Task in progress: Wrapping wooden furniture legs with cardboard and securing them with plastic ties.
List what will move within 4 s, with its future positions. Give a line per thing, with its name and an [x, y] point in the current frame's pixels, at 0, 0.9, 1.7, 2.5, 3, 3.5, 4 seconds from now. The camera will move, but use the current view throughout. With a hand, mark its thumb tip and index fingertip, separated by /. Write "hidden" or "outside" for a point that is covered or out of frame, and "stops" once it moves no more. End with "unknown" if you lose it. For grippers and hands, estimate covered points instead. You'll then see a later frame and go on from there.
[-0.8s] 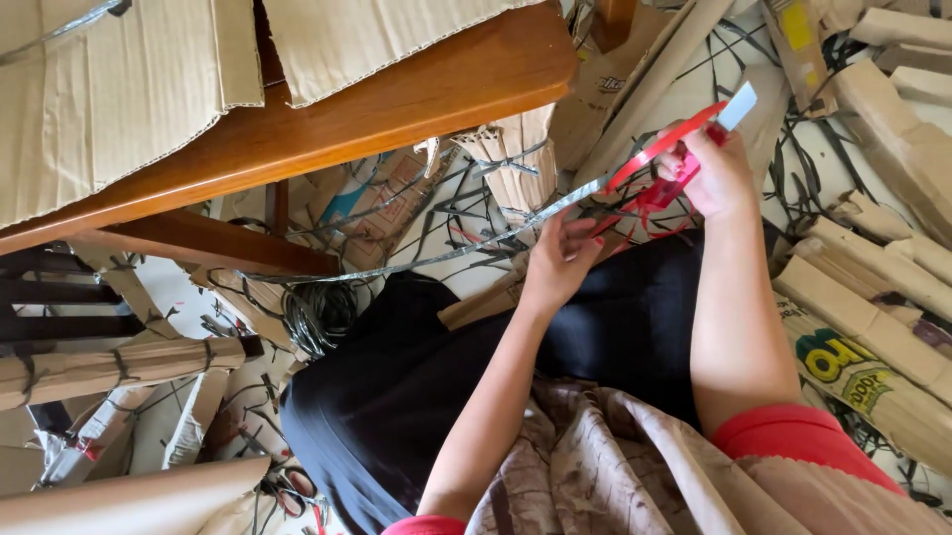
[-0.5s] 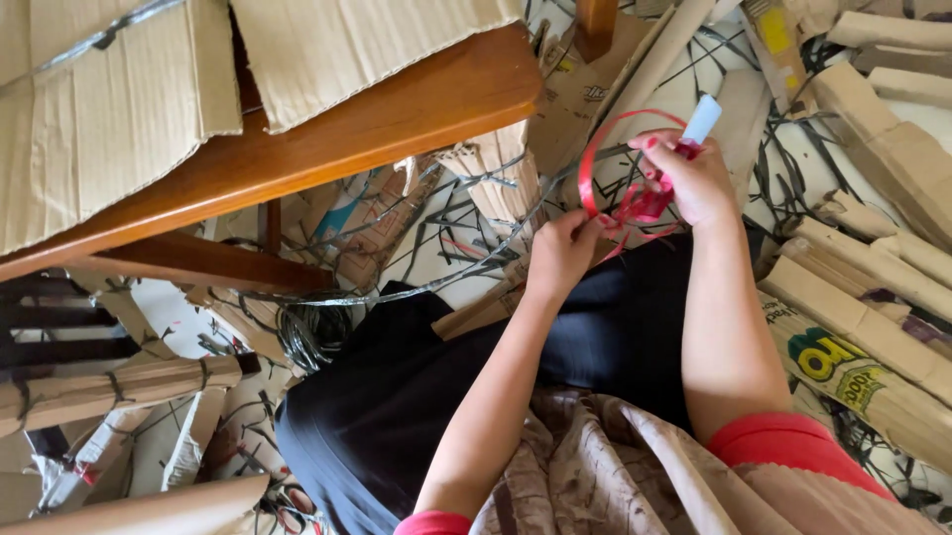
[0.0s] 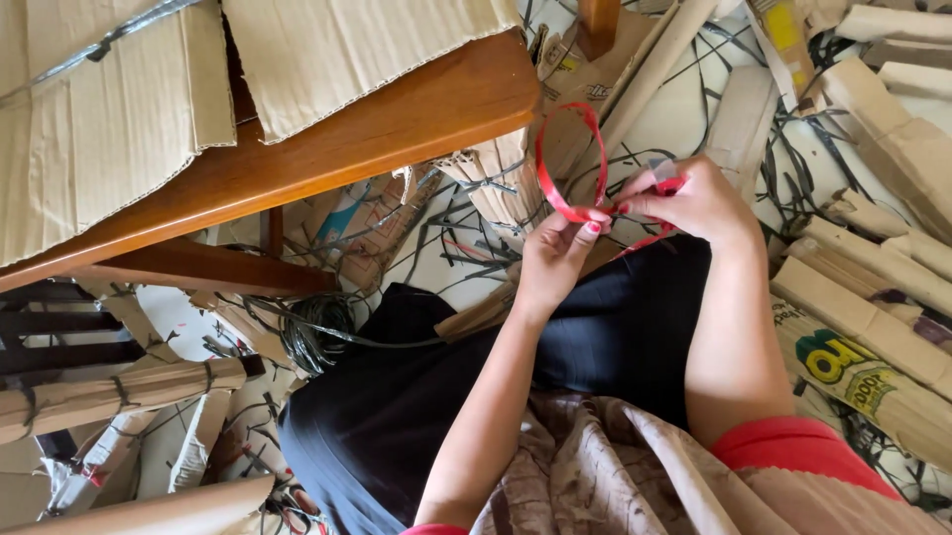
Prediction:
red plastic tie: [591, 205] [548, 231] [595, 189] [576, 233] [603, 198] [617, 220] [605, 251]
red utility knife: [669, 183] [630, 209] [703, 144] [650, 189] [724, 145] [758, 131] [661, 197]
left hand: [598, 223]/[602, 213] [592, 280]/[585, 224] [534, 226]/[551, 229] [572, 238]/[580, 228] [544, 232]/[559, 227] [540, 223]/[565, 226] [544, 217]/[571, 222]
right hand: [620, 214]/[626, 199] [578, 259]/[571, 213] [678, 142]/[689, 149] [608, 196]/[596, 199] [699, 132]/[680, 129] [738, 110]/[731, 91] [628, 200]/[614, 174]

